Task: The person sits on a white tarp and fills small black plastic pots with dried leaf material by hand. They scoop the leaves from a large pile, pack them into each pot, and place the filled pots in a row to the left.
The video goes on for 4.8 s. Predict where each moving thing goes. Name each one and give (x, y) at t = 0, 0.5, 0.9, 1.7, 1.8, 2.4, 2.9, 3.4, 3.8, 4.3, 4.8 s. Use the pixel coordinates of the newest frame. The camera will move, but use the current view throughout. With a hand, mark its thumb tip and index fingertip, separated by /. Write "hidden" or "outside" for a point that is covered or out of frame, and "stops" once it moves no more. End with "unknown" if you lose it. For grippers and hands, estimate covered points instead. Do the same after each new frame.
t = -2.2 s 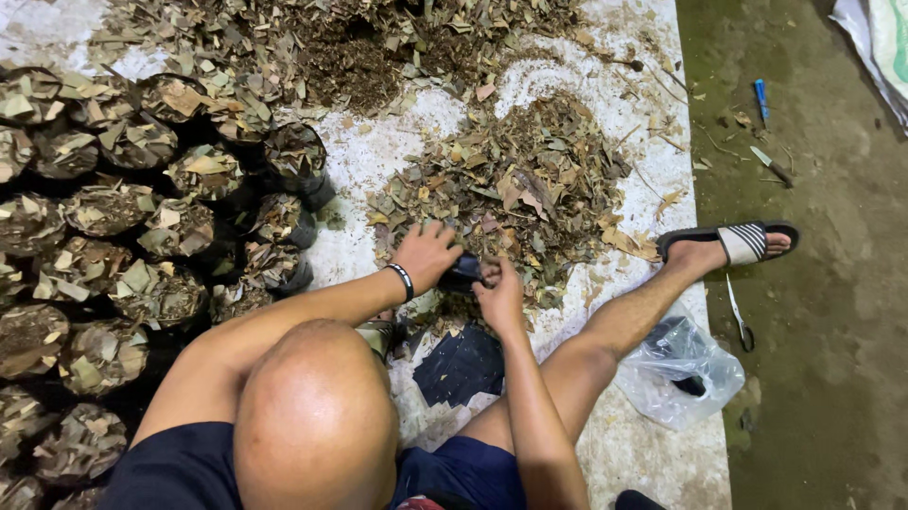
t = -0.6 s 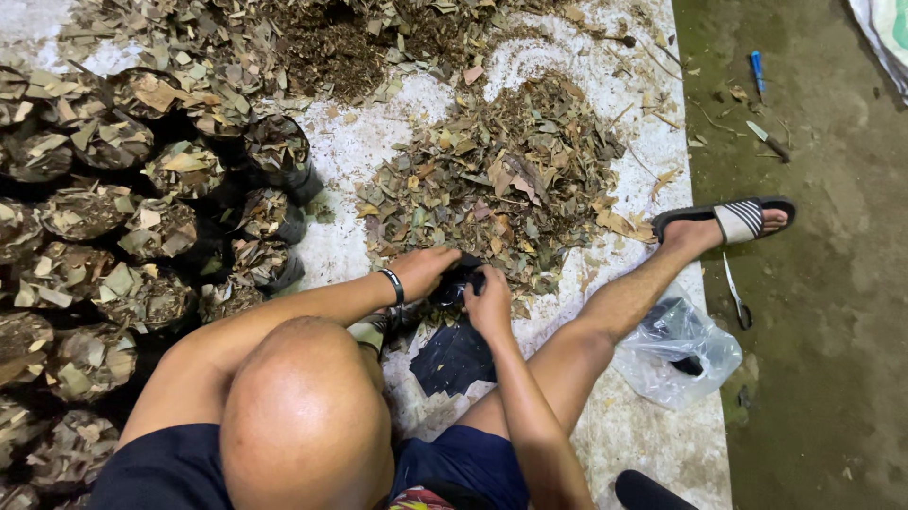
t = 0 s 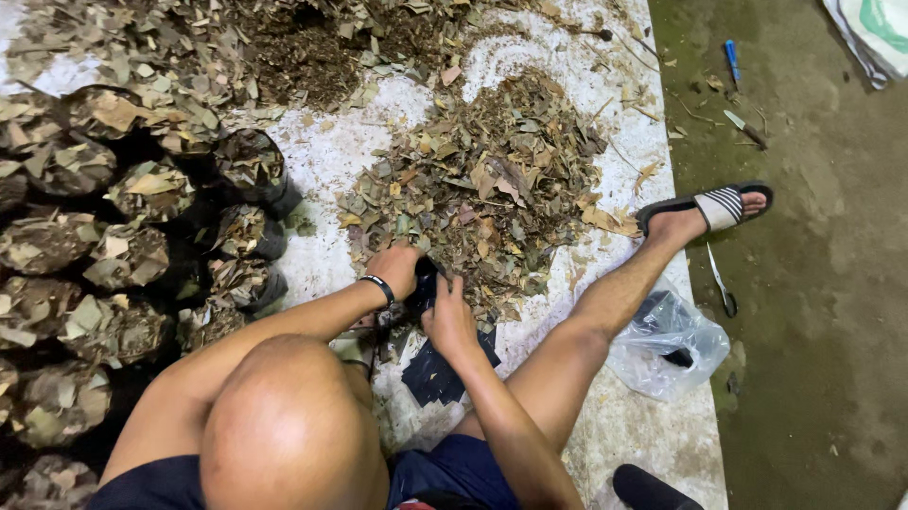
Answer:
small black plastic pot: (423, 288) (421, 290) (420, 297) (415, 290) (415, 292) (417, 292) (401, 298) (420, 273) (434, 272) stops
handful of dried leaves: hidden hidden hidden hidden hidden hidden hidden (474, 225) (475, 234) (463, 249) hidden
left hand: (410, 274)/(419, 262) (408, 277)/(412, 271) (404, 281)/(410, 275) (401, 277)/(405, 270) (401, 276)/(405, 269) (397, 281)/(407, 269) (385, 293)/(394, 273) (401, 265)/(407, 254) (417, 267)/(415, 248) (418, 269)/(423, 245) (417, 270)/(430, 243)
right hand: (432, 314)/(443, 277) (480, 247)/(537, 230) (471, 260)/(481, 224) (442, 306)/(487, 263) (450, 289)/(473, 259) (458, 274)/(482, 215) (458, 259)/(443, 225) (473, 240)/(479, 223) (483, 234)/(478, 226) (444, 254)/(460, 245) (437, 277)/(433, 262)

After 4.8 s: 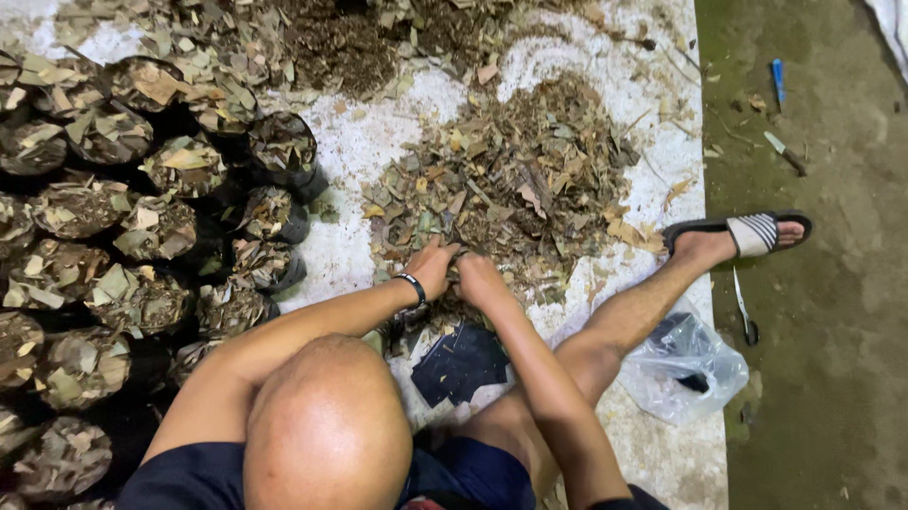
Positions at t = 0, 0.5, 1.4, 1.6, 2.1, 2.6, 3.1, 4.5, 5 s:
small black plastic pot: (453, 280) (457, 289) (439, 296) (442, 295) (448, 291) (447, 292) (444, 291) (439, 297) (433, 292)
handful of dried leaves: hidden hidden hidden hidden hidden (461, 231) (491, 256) hidden hidden
left hand: (443, 275)/(458, 248) (439, 281)/(459, 256) (434, 293)/(449, 261) (432, 295)/(446, 260) (432, 298)/(445, 258) (427, 303)/(444, 261) (431, 301)/(441, 258) (424, 294)/(441, 260) (422, 293)/(439, 257)
right hand: (462, 283)/(459, 267) (465, 287)/(458, 266) (442, 290)/(441, 288) (442, 295)/(434, 277) (480, 264)/(520, 221) (460, 265)/(438, 230) (495, 254)/(499, 234) (442, 297)/(441, 295) (439, 300)/(427, 276)

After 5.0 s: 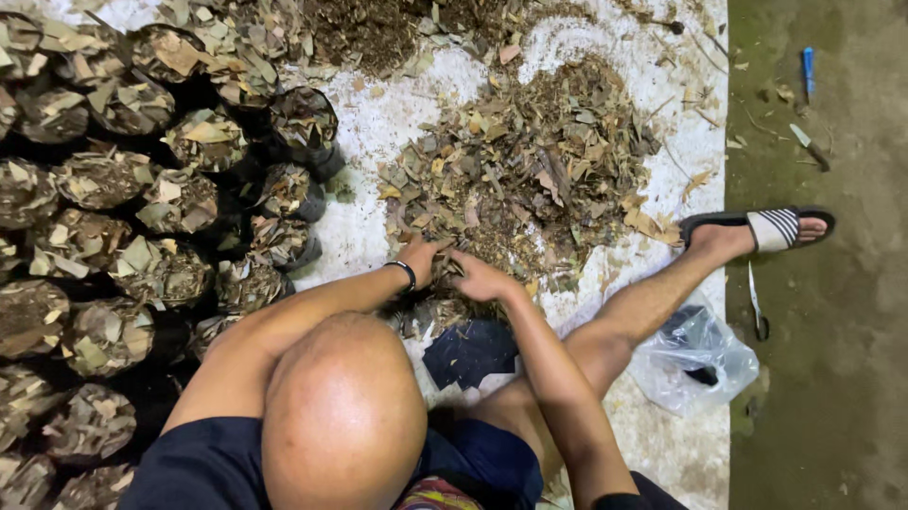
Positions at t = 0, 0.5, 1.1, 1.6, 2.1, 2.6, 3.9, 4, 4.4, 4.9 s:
handful of dried leaves: hidden hidden hidden hidden hidden (500, 251) (506, 251) (498, 247) (473, 244) hidden
right hand: (451, 283)/(440, 259) (440, 268)/(443, 271) (444, 286)/(440, 266) (440, 273)/(440, 271) (468, 249)/(509, 185) (499, 258)/(488, 230) (497, 251)/(519, 238) (490, 253)/(515, 242) (459, 261)/(476, 235) (455, 293)/(446, 275)

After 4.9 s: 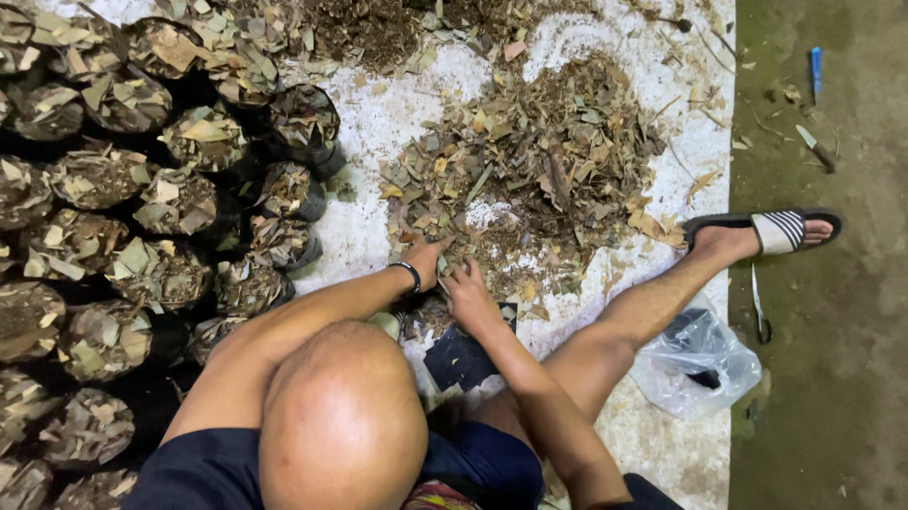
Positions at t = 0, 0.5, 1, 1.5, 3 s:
left hand: (437, 277)/(453, 240) (426, 275)/(452, 233) (434, 277)/(452, 236) (425, 272)/(446, 236) (429, 271)/(432, 203)
right hand: (452, 297)/(444, 279) (445, 266)/(446, 265) (442, 285)/(438, 260) (439, 275)/(438, 271) (434, 272)/(434, 239)

